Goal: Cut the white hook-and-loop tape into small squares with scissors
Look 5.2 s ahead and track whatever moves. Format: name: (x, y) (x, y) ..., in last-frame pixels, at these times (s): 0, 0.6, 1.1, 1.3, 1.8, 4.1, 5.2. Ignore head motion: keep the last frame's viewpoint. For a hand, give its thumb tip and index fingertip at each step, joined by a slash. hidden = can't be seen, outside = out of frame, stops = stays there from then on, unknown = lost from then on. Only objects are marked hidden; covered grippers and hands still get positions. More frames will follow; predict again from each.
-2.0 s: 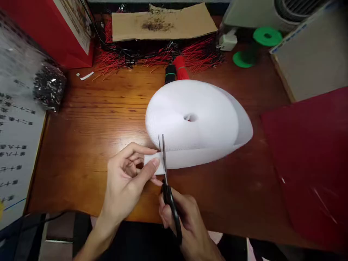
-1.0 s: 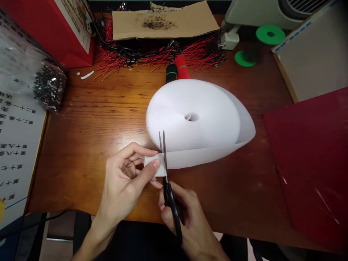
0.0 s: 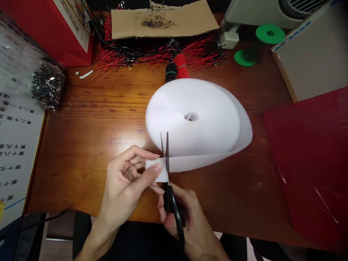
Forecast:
black-handled scissors: (168, 188) (167, 190) (166, 194) (164, 202) (163, 213) (305, 119) (252, 117)
roll of white hook-and-loop tape: (192, 120) (192, 120) (192, 120) (192, 120) (192, 120) (189, 111) (189, 121)
small white tape square: (157, 170) (154, 170) (139, 150) (140, 149) (138, 143) (120, 105) hidden
small white tape square: hidden hidden (140, 151) (142, 150) (139, 143) stops
bundle of red and black wires: (177, 68) (177, 68) (177, 68) (177, 68) (177, 68) (177, 68) (179, 60)
left hand: (163, 165)/(158, 163) (161, 164)/(157, 161) (148, 149)/(139, 143) (146, 145)/(138, 145) (145, 148)/(148, 144) (133, 122)/(142, 113) (185, 70)/(168, 59)
right hand: (159, 212)/(160, 212) (162, 215)/(160, 216) (159, 222)/(159, 219) (157, 236)/(165, 229) (158, 253)/(172, 242) (258, 113)/(252, 121) (226, 118)/(227, 117)

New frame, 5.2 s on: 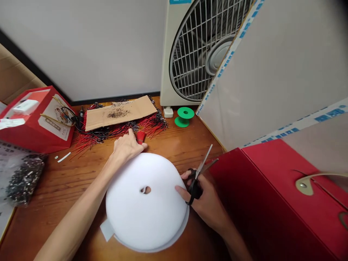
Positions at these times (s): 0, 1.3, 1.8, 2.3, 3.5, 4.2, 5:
black-handled scissors: (195, 180) (201, 175) (202, 175) (201, 175) (177, 226) (177, 213) (170, 215)
roll of white hook-and-loop tape: (146, 198) (150, 195) (156, 192) (153, 178) (148, 180) stops
small white tape square: hidden hidden (87, 202) (81, 209) stops
small white tape square: (107, 230) (107, 230) (107, 230) (104, 233) (94, 225) (86, 199) (75, 209)
bundle of red and black wires: (139, 138) (176, 134) stops
left hand: (145, 144)/(133, 135) (179, 122)/(169, 120) (93, 196)/(92, 194) (109, 234)/(108, 225) (99, 224)/(94, 230) (93, 197)/(89, 196) (82, 202)/(82, 203)
right hand: (177, 184)/(181, 180) (180, 181)/(186, 177) (181, 178)/(190, 175) (177, 174)/(187, 172) (155, 246)/(166, 247) (170, 250)/(170, 242) (161, 242)/(167, 243)

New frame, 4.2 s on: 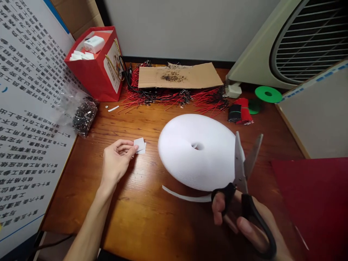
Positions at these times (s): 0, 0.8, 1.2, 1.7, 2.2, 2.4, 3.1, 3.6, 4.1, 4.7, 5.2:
black-handled scissors: (241, 190) (234, 189) (229, 154) (224, 153) stops
small white tape square: (142, 150) (142, 150) (142, 150) (142, 150) (146, 158) (150, 164) (180, 166) (179, 167) (180, 167) (186, 173) (189, 174)
small white tape square: (139, 144) (135, 147) (140, 160) (136, 160) (174, 172) (180, 171) (185, 172) (186, 172) (185, 171) (187, 175) (190, 173)
left hand: (141, 146)/(135, 145) (136, 146)/(132, 147) (136, 155)/(134, 159) (134, 158)/(131, 156) (147, 159)/(143, 155) (149, 164)/(145, 165) (180, 170)/(171, 163) (178, 168)/(169, 164) (175, 168)/(169, 167) (174, 171)/(172, 168) (182, 179)/(177, 166)
right hand: (238, 218)/(217, 210) (225, 207)/(218, 209) (233, 168)/(234, 168) (207, 170)/(200, 165) (177, 172)/(175, 175) (185, 167)/(180, 170) (187, 169)/(180, 170) (187, 169)/(178, 168) (187, 170)/(178, 169) (183, 177)/(182, 172) (185, 178)/(187, 172)

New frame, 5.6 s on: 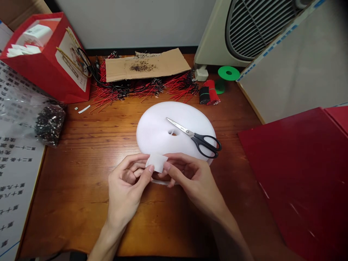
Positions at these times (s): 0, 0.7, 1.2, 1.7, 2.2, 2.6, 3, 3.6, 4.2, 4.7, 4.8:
small white tape square: (156, 162) (157, 165) (158, 164) (156, 167) (157, 174) (158, 170) (156, 169) (155, 167) (157, 165) stops
small white tape square: (158, 162) (159, 165) (159, 164) (157, 167) (158, 176) (158, 171) (157, 170) (157, 168) (158, 165) stops
left hand: (156, 165)/(151, 157) (156, 164)/(153, 158) (163, 169)/(155, 158) (163, 173)/(156, 162) (163, 168)/(158, 167) (160, 169)/(155, 158) (157, 166)/(154, 162) (155, 166)/(153, 160) (159, 174)/(157, 157) stops
right hand: (156, 169)/(159, 161) (157, 171)/(163, 164) (159, 166)/(159, 157) (159, 166)/(162, 152) (160, 163)/(157, 165) (157, 171)/(156, 163) (160, 167)/(158, 158) (153, 173)/(157, 169) (157, 167)/(160, 169) (157, 169)/(159, 167) (156, 170)/(159, 168)

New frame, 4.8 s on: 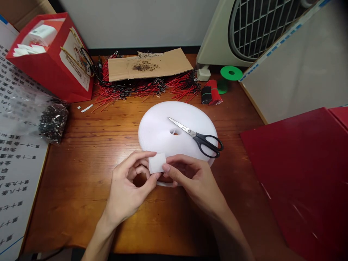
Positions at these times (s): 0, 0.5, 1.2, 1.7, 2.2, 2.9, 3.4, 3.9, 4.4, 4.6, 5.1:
small white tape square: (157, 163) (157, 163) (159, 160) (152, 159) (153, 160) (158, 162) (159, 164) (159, 165) (162, 174) (160, 170) (159, 165)
small white tape square: (158, 163) (158, 163) (160, 160) (152, 159) (154, 160) (159, 162) (159, 164) (159, 165) (163, 175) (161, 170) (160, 165)
left hand: (160, 171)/(156, 157) (158, 164)/(155, 155) (160, 162)/(155, 165) (155, 161)/(148, 162) (154, 162)/(144, 159) (156, 162)/(153, 156) (155, 166)/(154, 151) (156, 166)/(158, 159) (160, 166)/(166, 162) (158, 165)/(159, 161) (158, 162)/(157, 160)
right hand: (158, 169)/(161, 167) (156, 170)/(160, 169) (160, 164)/(163, 158) (159, 168)/(157, 152) (159, 166)/(160, 161) (161, 164)/(162, 165) (162, 162)/(162, 165) (162, 164)/(161, 165) (167, 167)/(169, 164) (164, 172)/(166, 162) (166, 164)/(166, 165)

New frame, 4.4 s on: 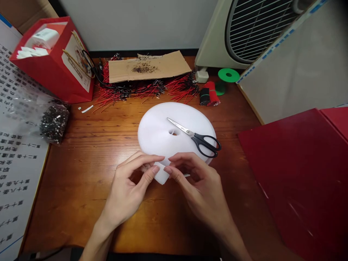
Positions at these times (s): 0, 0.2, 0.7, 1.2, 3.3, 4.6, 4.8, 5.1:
black-handled scissors: (194, 136) (194, 136) (194, 136) (194, 136) (161, 198) (161, 192) stops
small white tape square: (161, 173) (159, 169) (158, 164) (159, 169) (142, 153) (147, 156) stops
small white tape square: (162, 174) (160, 169) (159, 164) (159, 169) (143, 153) (148, 156) stops
left hand: (159, 165)/(165, 161) (157, 164)/(158, 160) (157, 161)/(156, 159) (163, 166)/(156, 160) (147, 147)/(136, 141) (152, 152)/(138, 147) stops
right hand: (166, 166)/(168, 163) (163, 171)/(165, 161) (165, 163)/(165, 164) (165, 165)/(160, 168) (162, 228)/(158, 229) (153, 207)/(165, 222) stops

